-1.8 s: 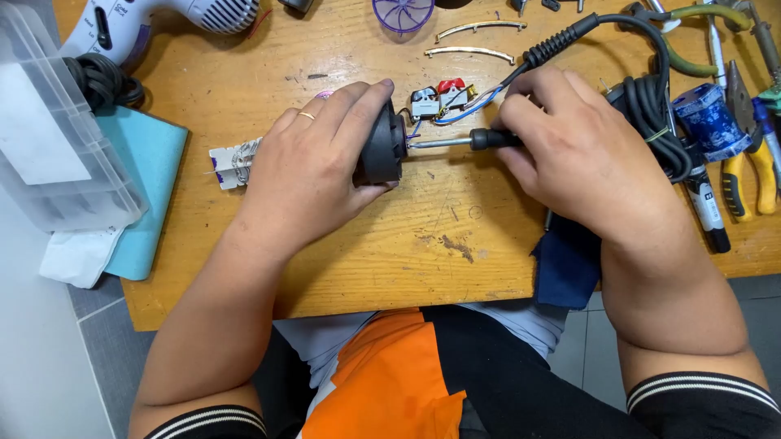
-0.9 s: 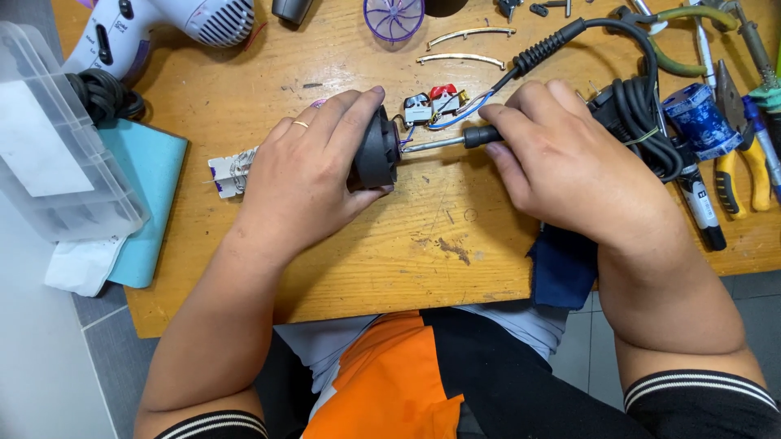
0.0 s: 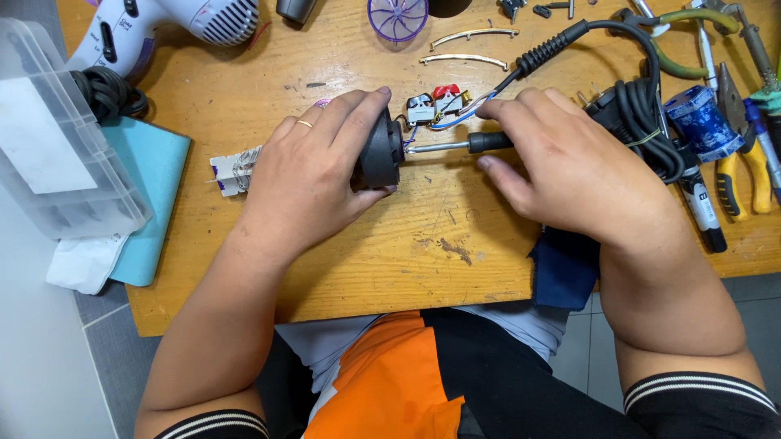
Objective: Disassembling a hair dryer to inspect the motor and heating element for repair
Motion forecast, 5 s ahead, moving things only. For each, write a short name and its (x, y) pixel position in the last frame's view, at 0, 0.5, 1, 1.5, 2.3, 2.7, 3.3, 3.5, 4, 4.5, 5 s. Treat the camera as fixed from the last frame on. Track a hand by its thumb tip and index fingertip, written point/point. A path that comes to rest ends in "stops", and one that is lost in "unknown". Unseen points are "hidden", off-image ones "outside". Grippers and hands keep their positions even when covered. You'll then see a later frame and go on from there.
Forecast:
black-handled screwdriver: (480, 143) (481, 139) (482, 140) (484, 140) (490, 140) (489, 133) (489, 138) (487, 137) (496, 135) (530, 135) (487, 149)
right hand: (486, 165)/(483, 109) (484, 159)/(484, 119) (491, 158)/(484, 115) (495, 159)/(490, 112) (506, 154)/(495, 118) (505, 147)/(499, 110) (506, 150)/(508, 118) (490, 159)/(489, 108) (505, 150)/(504, 118) (531, 146)/(508, 125) (502, 156)/(481, 141)

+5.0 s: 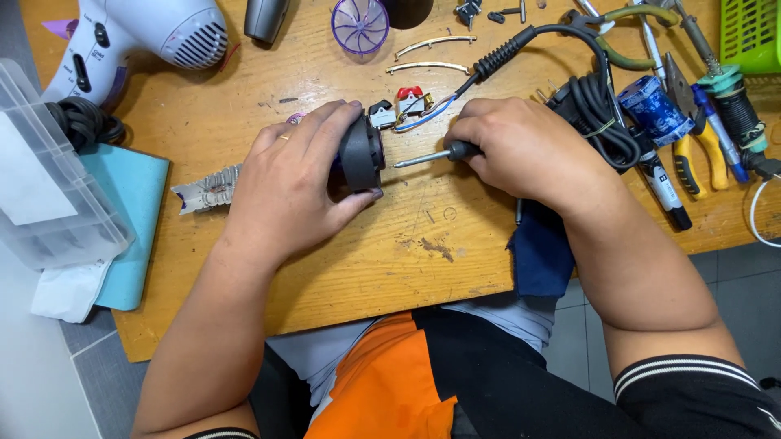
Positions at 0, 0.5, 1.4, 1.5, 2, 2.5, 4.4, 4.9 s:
black-handled screwdriver: (459, 150) (468, 146) outside outside (505, 112) (522, 126) stops
round black fan housing: (360, 154) (361, 156) (363, 160) (362, 159) (366, 155) (364, 151) (369, 159) (356, 133)
heating element with blue motor: (222, 188) (212, 195) (201, 207) (202, 207) (210, 203) (229, 191) (172, 221) (172, 221)
left hand: (373, 199)/(356, 105) (372, 200)/(356, 108) (372, 203)/(358, 109) (372, 203)/(359, 109) (377, 200)/(355, 105) (378, 201)/(351, 105) (381, 202)/(348, 110) (356, 157)/(324, 122)
right hand: (473, 155)/(453, 143) (477, 152)/(458, 146) (490, 1)/outside (502, 14)/outside (505, 149)/(510, 114) (555, 150)/(541, 125) unknown

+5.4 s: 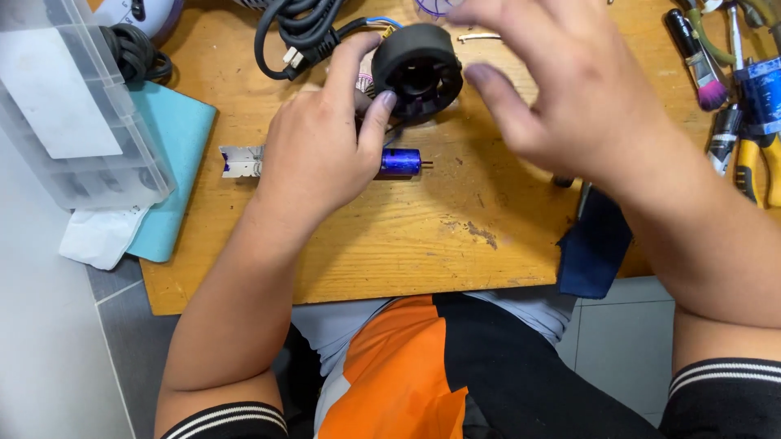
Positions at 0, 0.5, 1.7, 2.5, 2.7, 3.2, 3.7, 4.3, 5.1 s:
round black fan housing: (417, 76) (373, 54) stops
heating element with blue motor: (254, 161) (363, 170) (424, 170) (414, 151) (419, 151) (423, 142) (398, 92) (412, 106) (423, 119)
left hand: (386, 105)/(379, 49) (380, 197)/(364, 146) (423, 136)/(448, 129) (415, 182)/(436, 116) (418, 182)/(437, 113) (441, 169)/(436, 105) (492, 245)/(455, 233) (466, 154)/(465, 135) (422, 135)/(452, 122)
right hand: (475, 89)/(470, 52) (415, 186)/(417, 146) (485, 132)/(475, 81) (471, 152)/(466, 106) (468, 153)/(461, 115) (475, 138)/(462, 103) (478, 142)/(468, 104) (465, 148)/(465, 102) (458, 152)/(476, 114)

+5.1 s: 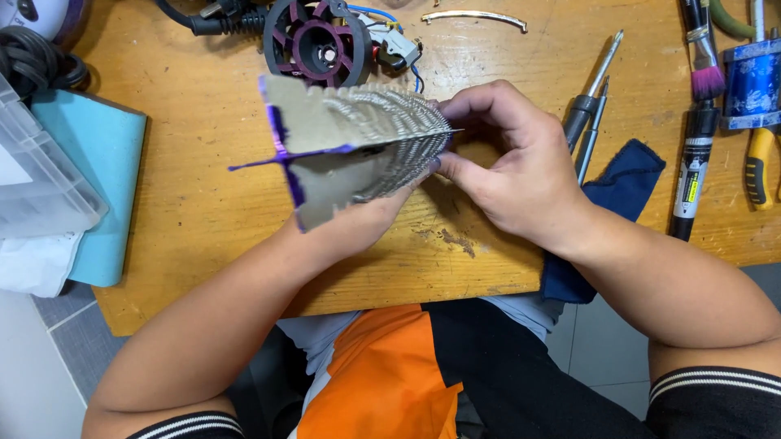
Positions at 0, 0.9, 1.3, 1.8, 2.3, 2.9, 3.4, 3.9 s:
heating element with blue motor: (360, 144) (568, 81) (569, 79) (528, 64) (454, 55) (398, 33) (395, 35) (427, 57)
slim gray precision screwdriver: (592, 132) (592, 132) (592, 132) (592, 132) (590, 149) (589, 160) (693, 131) (654, 149)
left hand: (385, 138)/(421, 121) (426, 162)/(408, 127) (429, 165)/(409, 129) (437, 175)/(421, 130) (428, 168)/(432, 137) (426, 169)/(428, 128) (428, 173)/(426, 120) (415, 160)/(422, 131)
right hand: (424, 159)/(442, 117) (478, 148)/(493, 54) (486, 140)/(499, 55) (502, 100)/(479, 105) (550, 88)/(511, 20) (587, 166)/(595, 140) (688, 127)/(706, 95) (540, 161)/(525, 134)

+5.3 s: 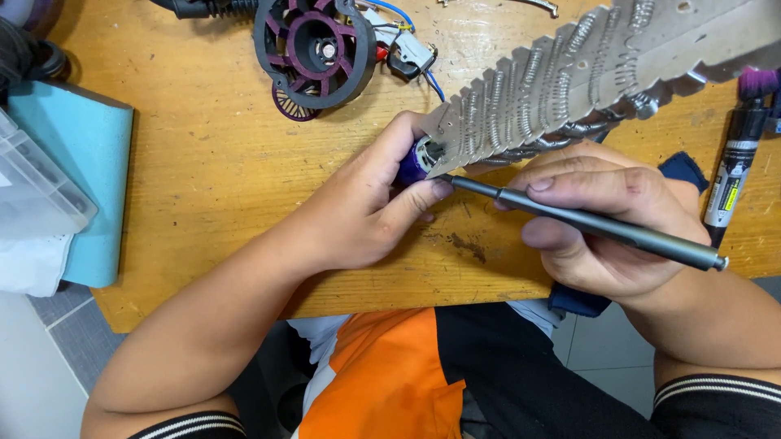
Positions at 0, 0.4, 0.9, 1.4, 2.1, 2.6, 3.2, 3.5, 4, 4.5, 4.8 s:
heating element with blue motor: (555, 91) (561, 99) (477, 185) (476, 132) (553, 83) (550, 75) (554, 85) (550, 77) (530, 104) (522, 124) (516, 136)
slim gray precision screwdriver: (586, 221) (609, 208) (658, 276) (660, 237) (587, 162) (597, 148) (585, 133) (584, 131) (545, 143) (495, 174) (482, 190)
left hand: (447, 185)/(451, 144) (450, 192)/(450, 153) (439, 176)/(442, 162) (436, 173)/(442, 132) (439, 185)/(425, 149) (439, 180)/(429, 143) (441, 182)/(431, 144) (439, 179)/(429, 146) (440, 185)/(426, 155) (449, 199)/(421, 164) (456, 212)/(417, 175)
right hand: (527, 227)/(539, 187) (550, 219)/(556, 179) (607, 284)/(601, 234) (632, 250)/(621, 208) (569, 163)/(599, 139) (594, 142)/(613, 124) (558, 129)/(619, 104) (642, 110)/(633, 101) (563, 135)/(576, 119) (487, 175)/(531, 167) (467, 193)/(511, 180)

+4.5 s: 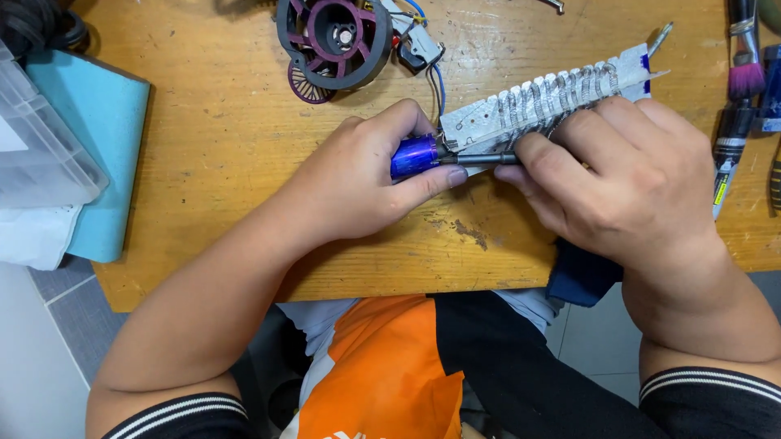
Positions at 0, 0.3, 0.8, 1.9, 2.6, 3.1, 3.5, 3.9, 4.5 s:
heating element with blue motor: (531, 110) (524, 122) (523, 127) (512, 144) stops
slim gray precision screwdriver: (503, 159) (490, 173) (485, 179) (474, 180) (473, 183) stops
left hand: (458, 181)/(431, 149) (464, 194)/(427, 159) (464, 198)/(419, 170) (462, 207)/(404, 182) stops
right hand: (495, 158)/(538, 152) (476, 175)/(518, 164) (475, 175)/(508, 168) (494, 176)/(495, 180) (489, 179)/(495, 181) (486, 183)/(493, 183) stops

